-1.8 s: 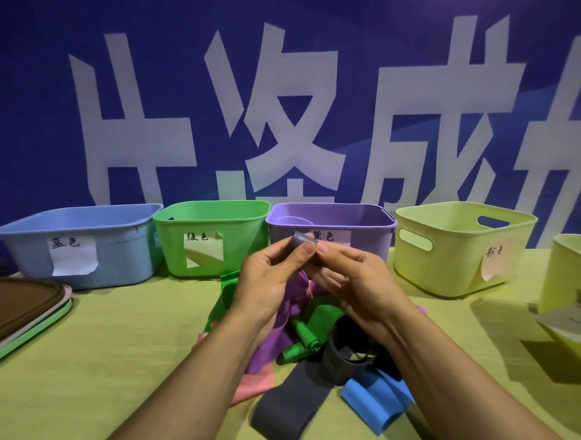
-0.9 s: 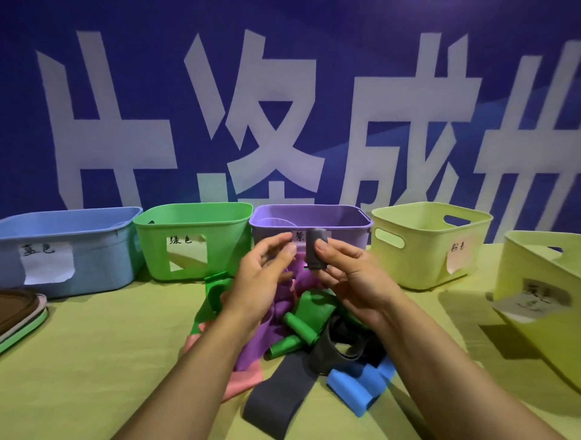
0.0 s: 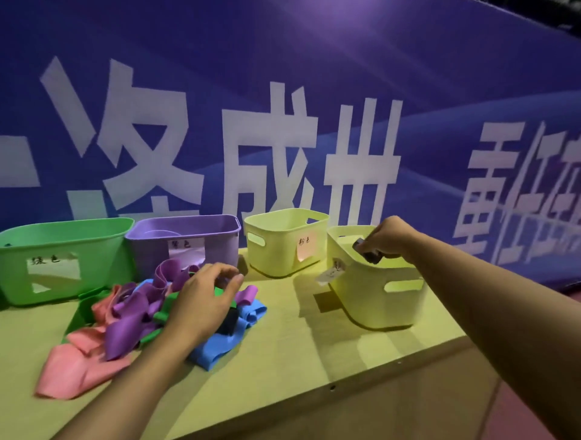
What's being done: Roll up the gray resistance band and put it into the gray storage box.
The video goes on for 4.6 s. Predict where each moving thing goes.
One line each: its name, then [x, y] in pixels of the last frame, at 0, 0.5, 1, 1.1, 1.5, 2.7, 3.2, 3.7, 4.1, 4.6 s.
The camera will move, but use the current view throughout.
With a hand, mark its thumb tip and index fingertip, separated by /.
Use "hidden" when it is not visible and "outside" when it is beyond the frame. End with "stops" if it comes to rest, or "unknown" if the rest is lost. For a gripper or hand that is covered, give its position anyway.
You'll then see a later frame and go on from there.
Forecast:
gray resistance band: [228, 319] [228, 319] [210, 320] [215, 319] [198, 289] [207, 224] [201, 301] [192, 317] [195, 323] [197, 333]
left hand: [240, 275]/[239, 275] [208, 295]/[209, 288] [195, 318]/[189, 308] [194, 323]/[187, 311] [178, 300]/[174, 297] [195, 279]/[196, 289] [198, 346]/[163, 364] [154, 229]/[161, 239] [166, 243]/[170, 246] [172, 256]/[171, 249]
right hand: [354, 247]/[370, 244] [309, 235]/[312, 234] [215, 321]/[221, 313] [224, 325]/[226, 314] [212, 261]/[213, 258] [184, 121]/[192, 114] [182, 214]/[187, 212] [168, 245]/[171, 241] [182, 234]/[177, 245] [186, 249]/[183, 261]

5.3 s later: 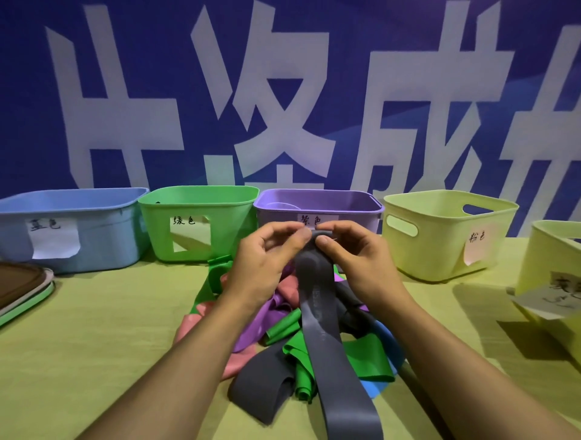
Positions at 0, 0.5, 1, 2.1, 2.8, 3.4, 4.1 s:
gray resistance band: [322, 334] [324, 334] [330, 329] [330, 321] [323, 304] [329, 310] [322, 313]
left hand: [308, 234]/[305, 227] [307, 243]/[307, 238] [310, 253]/[308, 231] [315, 252]/[311, 236] [306, 240]/[301, 222] [302, 228]/[304, 224] [313, 238]/[297, 211]
right hand: [319, 241]/[317, 228] [327, 229]/[316, 235] [321, 234]/[317, 236] [327, 228]/[313, 251] [320, 239]/[309, 237] [314, 240]/[311, 240] [304, 245]/[301, 256]

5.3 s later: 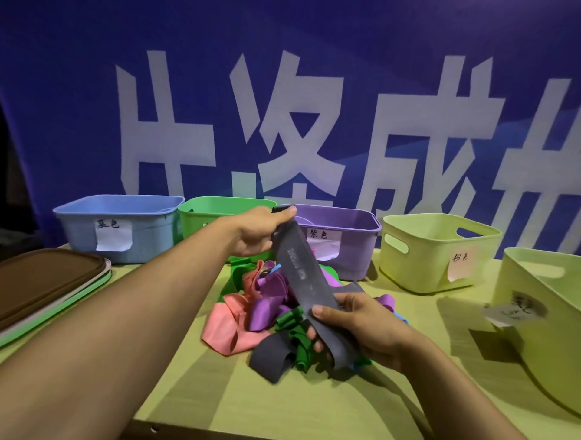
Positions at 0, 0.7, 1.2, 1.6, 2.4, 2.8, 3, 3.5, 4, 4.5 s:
gray resistance band: [309, 284] [315, 292] [320, 298] [319, 306] [319, 315] stops
left hand: [296, 210]/[297, 221] [309, 203]/[299, 204] [328, 216]/[325, 213] [330, 227]/[328, 222] [327, 242]/[328, 233] [314, 235]/[317, 232] [313, 239]/[315, 232] [317, 247]/[317, 234] [318, 254]/[317, 232] [316, 240]/[318, 244]
right hand: [313, 309]/[307, 320] [322, 336]/[339, 349] [317, 341]/[353, 341] [347, 231]/[341, 234] [335, 230]/[327, 237] [331, 235]/[326, 234] [329, 239]/[325, 234] [331, 236]/[324, 236] [323, 244]/[319, 238] [325, 243]/[323, 237]

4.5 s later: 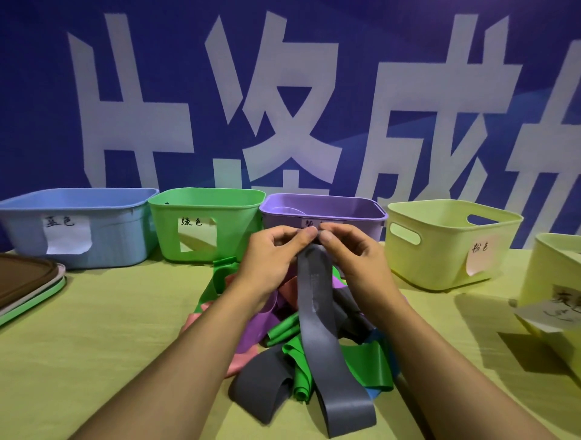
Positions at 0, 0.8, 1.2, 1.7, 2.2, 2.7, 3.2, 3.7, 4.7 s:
gray resistance band: [319, 327] [321, 317] [319, 312] [326, 303] [321, 291] [315, 287] [324, 283] [313, 275] [318, 270]
left hand: [313, 232]/[316, 237] [322, 233]/[313, 227] [314, 224]/[319, 240] [320, 238]/[319, 229] [315, 221]/[315, 225] [309, 223]/[308, 221] [313, 234]/[312, 218] [308, 219]/[310, 226] [320, 245]/[314, 222]
right hand: [325, 235]/[322, 228] [323, 239]/[318, 233] [326, 235]/[320, 230] [331, 229]/[325, 237] [329, 234]/[326, 226] [326, 234]/[326, 216] [334, 228]/[327, 223] [326, 236]/[324, 218] [329, 234]/[319, 227]

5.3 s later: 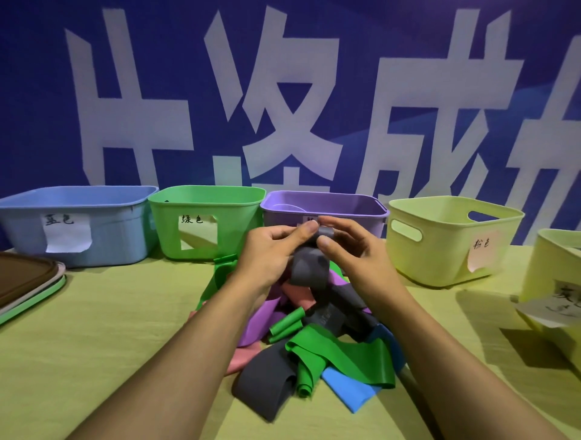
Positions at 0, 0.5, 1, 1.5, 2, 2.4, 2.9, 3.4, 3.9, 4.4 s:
gray resistance band: [311, 259] [321, 254] [313, 245] [310, 244] [322, 243] [319, 240] [317, 226] [321, 227] [307, 233] [326, 232]
left hand: [319, 226]/[317, 234] [321, 243]/[318, 226] [310, 215]/[314, 232] [314, 220]/[313, 237] [323, 254]/[318, 236] [326, 254]/[319, 229] [322, 229]/[318, 223] [315, 235]/[316, 224] [308, 223]/[311, 224] [318, 230]/[321, 215]
right hand: [319, 241]/[319, 220] [332, 224]/[321, 244] [323, 239]/[317, 226] [319, 243]/[315, 226] [335, 223]/[325, 248] [328, 231]/[323, 239] [328, 226]/[315, 228] [324, 233]/[328, 226] [319, 229]/[317, 227] [334, 227]/[312, 236]

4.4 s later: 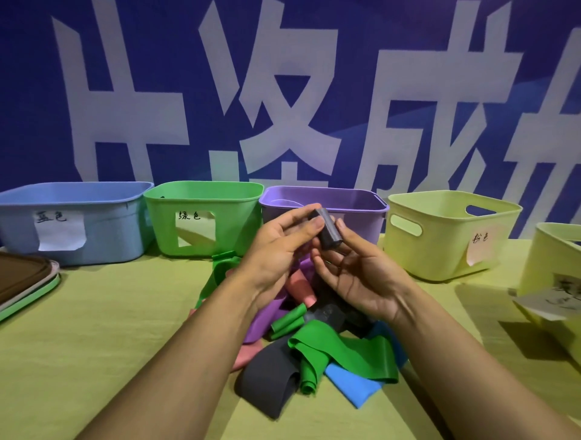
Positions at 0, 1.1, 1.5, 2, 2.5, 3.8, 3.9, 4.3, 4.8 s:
gray resistance band: [271, 375] [271, 375] [271, 375] [335, 315] [340, 303] [377, 315] [367, 317] [369, 298] [367, 327]
left hand: [320, 226]/[322, 210] [442, 216]/[443, 212] [357, 217]/[361, 217] [323, 275]/[327, 271] [330, 276]/[320, 259] [355, 322]/[352, 309] [351, 328]/[350, 317] [351, 311]/[354, 296] [352, 328]/[355, 314]
right hand: [335, 223]/[314, 232] outside [572, 202]/outside [359, 277]/[369, 284] [364, 240]/[368, 246] [360, 155]/[359, 153] [354, 169]/[353, 166] [344, 137]/[341, 138] [350, 171]/[349, 169]

